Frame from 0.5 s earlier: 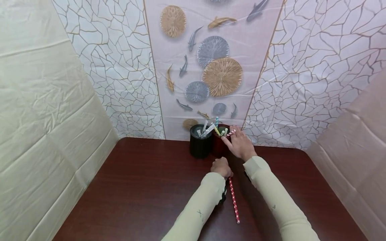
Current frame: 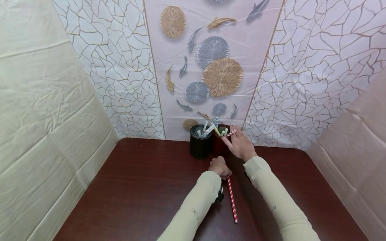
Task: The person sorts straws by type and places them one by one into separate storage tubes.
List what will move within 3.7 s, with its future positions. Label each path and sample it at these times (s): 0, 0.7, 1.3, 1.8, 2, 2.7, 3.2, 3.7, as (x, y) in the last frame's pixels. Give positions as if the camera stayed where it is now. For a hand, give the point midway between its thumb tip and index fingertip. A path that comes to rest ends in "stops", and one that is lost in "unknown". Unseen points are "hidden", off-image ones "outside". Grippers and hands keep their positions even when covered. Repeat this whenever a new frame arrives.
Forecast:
red straw with white dots: (232, 198) (223, 185) (216, 171) (211, 148) (210, 135) (213, 109) (219, 113) (219, 127)
left hand: (231, 171) (221, 159) (211, 146) (203, 125) (201, 114) (210, 91) (219, 98) (224, 108)

